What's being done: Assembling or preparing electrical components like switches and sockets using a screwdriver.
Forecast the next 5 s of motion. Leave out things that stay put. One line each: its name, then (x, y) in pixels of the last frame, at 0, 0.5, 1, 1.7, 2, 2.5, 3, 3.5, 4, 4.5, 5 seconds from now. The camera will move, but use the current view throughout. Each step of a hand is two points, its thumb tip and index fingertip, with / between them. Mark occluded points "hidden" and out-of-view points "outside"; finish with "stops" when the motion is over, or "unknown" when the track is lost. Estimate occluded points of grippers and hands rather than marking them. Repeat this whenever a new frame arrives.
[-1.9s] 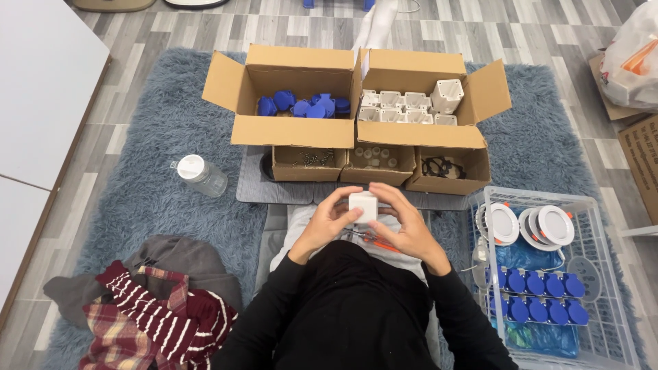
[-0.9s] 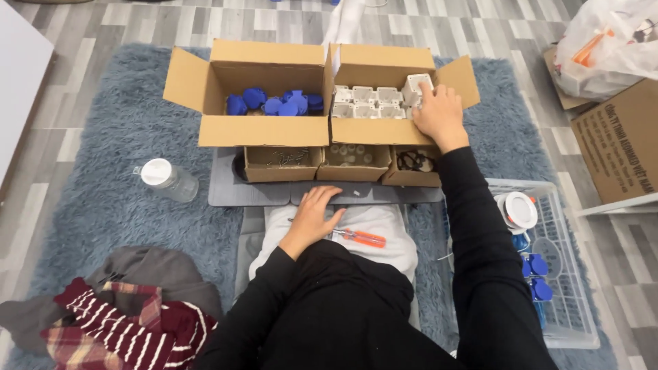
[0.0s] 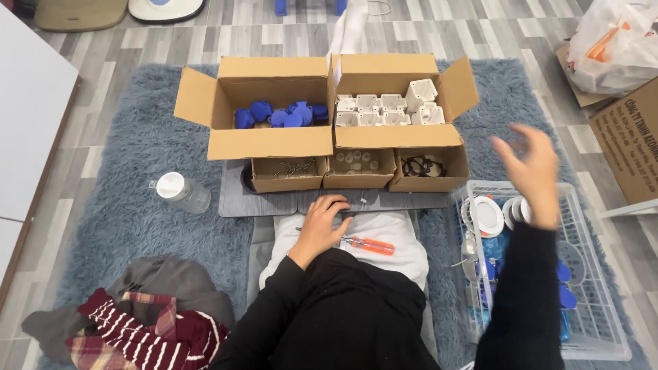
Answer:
white socket with blue cap: (568, 299) (568, 299) (568, 299) (575, 292) (613, 264) (380, 214) (330, 211) stops
left hand: (350, 220)/(348, 208) (352, 220)/(350, 210) (317, 192)/(313, 181) (354, 219)/(352, 208) (352, 220)/(351, 210) (356, 226)/(351, 197) (321, 209)/(327, 198) (332, 204)/(321, 202) (323, 209)/(329, 197) (335, 205)/(325, 198) (331, 204)/(323, 202)
right hand: (496, 144)/(513, 128) (576, 281)/(605, 291) (547, 231)/(553, 236) (568, 285)/(582, 288) (628, 266)/(636, 264) (361, 232)/(374, 194) (325, 223)/(331, 195) stops

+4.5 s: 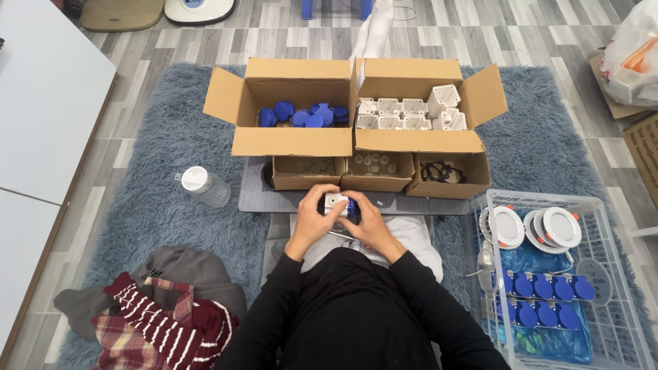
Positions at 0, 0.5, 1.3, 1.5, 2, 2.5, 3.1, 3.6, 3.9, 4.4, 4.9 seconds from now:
orange-handled screwdriver: (350, 237) (350, 237) (350, 237) (350, 237) (350, 237) (350, 237) (350, 237) (350, 237) (350, 237) (350, 237) (370, 246)
left hand: (347, 203)/(338, 195) (343, 202)/(335, 199) (342, 202)/(334, 197) (347, 199)/(328, 201) (339, 203)/(340, 197) (346, 203)/(337, 197) (340, 204)/(334, 197) (345, 201)/(331, 196) (368, 185)/(361, 176) (360, 195)/(359, 184) (349, 213)/(345, 197)
right hand: (336, 220)/(342, 194) (336, 220)/(342, 196) (336, 221)/(343, 194) (336, 220)/(343, 194) (336, 221)/(342, 195) (336, 222)/(341, 196) (337, 221)/(342, 194) (336, 221)/(341, 194) (338, 221)/(345, 197) (338, 220)/(343, 194) (372, 255)/(371, 246)

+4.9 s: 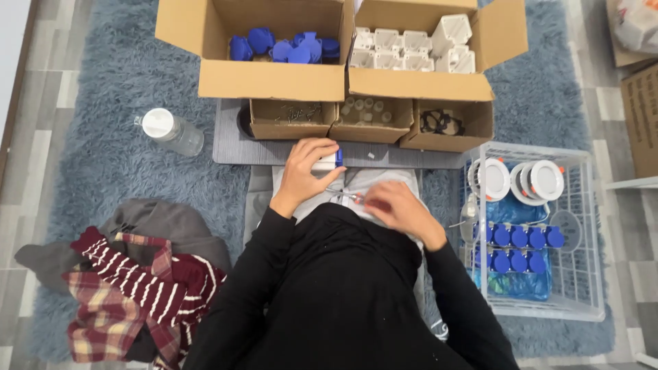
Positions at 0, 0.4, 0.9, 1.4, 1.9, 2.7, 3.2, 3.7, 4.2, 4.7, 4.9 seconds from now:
orange-handled screwdriver: (364, 200) (386, 196) (405, 182) (407, 180) (407, 176) (407, 183) (409, 184) (407, 177) stops
right hand: (367, 211)/(365, 201) (393, 206)/(392, 195) (429, 182)/(428, 176) (435, 179)/(434, 173) (431, 174)/(425, 175) (434, 177)/(421, 178) (423, 183)/(420, 178) (427, 173)/(423, 172) (429, 174)/(420, 167) (423, 179)/(427, 171) (421, 180)/(426, 170)

